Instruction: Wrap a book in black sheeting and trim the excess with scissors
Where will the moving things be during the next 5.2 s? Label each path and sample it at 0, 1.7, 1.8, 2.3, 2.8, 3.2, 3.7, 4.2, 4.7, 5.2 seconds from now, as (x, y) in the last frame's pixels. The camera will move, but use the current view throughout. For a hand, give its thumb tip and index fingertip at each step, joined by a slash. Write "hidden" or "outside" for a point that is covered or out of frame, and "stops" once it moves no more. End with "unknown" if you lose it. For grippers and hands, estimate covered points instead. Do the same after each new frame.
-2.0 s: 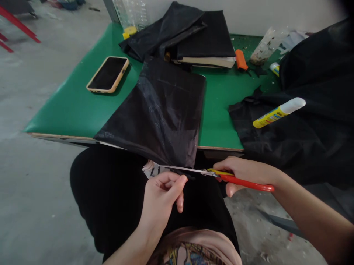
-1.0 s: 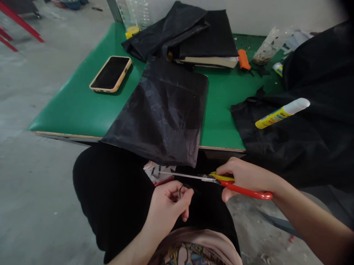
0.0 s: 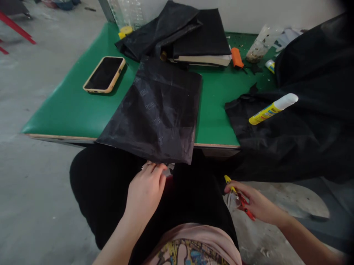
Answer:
red and yellow handled scissors: (238, 199) (226, 173) (226, 173) (226, 172) (227, 173) (224, 180) (232, 188) (219, 178) (228, 180) (219, 174)
left hand: (160, 172)/(166, 170) (189, 164)/(190, 172) (189, 164)/(190, 172) (191, 166)/(191, 175) (186, 178)/(183, 187) (180, 182)/(177, 192) (157, 173)/(158, 174) (161, 165)/(159, 176) (148, 156)/(155, 170) (152, 156)/(151, 172)
right hand: (233, 205)/(227, 195) (235, 191)/(223, 182) (235, 191)/(222, 181) (236, 192)/(227, 181) (236, 194)/(231, 182) (232, 205)/(231, 188) (254, 215)/(226, 196) (230, 203)/(215, 185) (240, 203)/(220, 183) (233, 197)/(216, 182)

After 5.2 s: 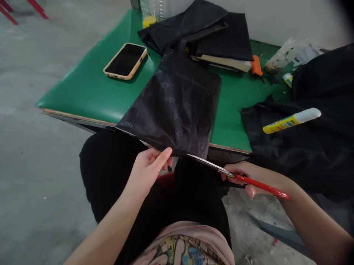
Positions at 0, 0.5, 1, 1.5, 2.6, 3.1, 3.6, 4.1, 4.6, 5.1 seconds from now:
red and yellow handled scissors: (235, 176) (230, 174) (229, 178) (226, 179) (223, 170) (222, 170) (219, 166) (216, 163) (212, 167) (213, 181)
left hand: (171, 149)/(169, 165) (152, 144)/(161, 161) (146, 147)/(155, 162) (158, 161)/(165, 178) (162, 161)/(168, 176) (160, 162)/(166, 177) (157, 162)/(164, 177) (158, 163)/(165, 178) (169, 169)/(172, 183) (147, 163)/(151, 172)
right hand: (253, 199)/(228, 183) (239, 197)/(233, 184) (240, 199)/(235, 188) (242, 201)/(218, 188) (227, 194)/(236, 178) (230, 201)/(221, 178) unknown

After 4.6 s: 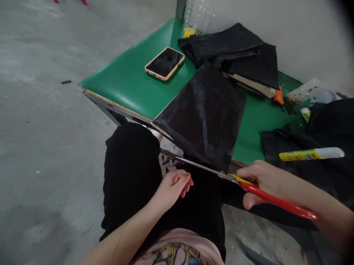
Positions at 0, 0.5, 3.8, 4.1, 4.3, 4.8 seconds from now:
red and yellow handled scissors: (238, 182) (234, 196) (254, 222) (255, 218) (256, 211) (246, 202)
book wrapped in black sheeting: (205, 118) (205, 118) (205, 117) (210, 117) (212, 118) (213, 117)
left hand: (191, 173)/(192, 188) (173, 163)/(176, 172) (186, 163)/(184, 168) (198, 164)/(197, 174) (209, 166)/(205, 181) (208, 166)/(209, 178)
right hand: (242, 209)/(254, 192) (241, 216)/(235, 209) (252, 237)/(239, 217) (250, 232)/(242, 225) (270, 246)/(248, 222) (260, 228)/(240, 211)

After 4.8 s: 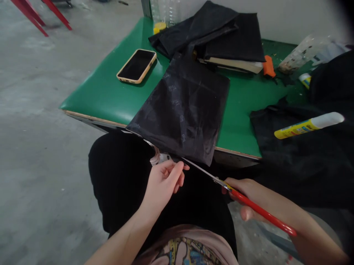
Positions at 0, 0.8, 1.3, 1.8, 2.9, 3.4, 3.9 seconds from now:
red and yellow handled scissors: (231, 191) (237, 181) (237, 179) hidden (218, 171) (220, 179) (294, 193)
left hand: (184, 161)/(188, 173) (182, 161)/(186, 174) (181, 161)/(185, 175) (180, 162)/(184, 175) (180, 165)/(181, 178) (189, 189)/(188, 204) (167, 171)/(164, 179)
right hand: (239, 217)/(230, 200) (248, 207)/(237, 193) (238, 193)/(245, 190) unknown

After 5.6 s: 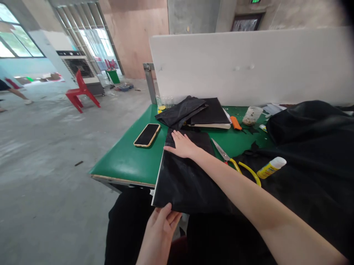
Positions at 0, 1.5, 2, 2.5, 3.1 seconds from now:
book wrapped in black sheeting: (187, 175) (186, 168) stops
left hand: (169, 205)/(168, 198) (153, 137)/(142, 130) (157, 138)/(144, 129) (154, 141)/(142, 132) (153, 142)/(143, 133)

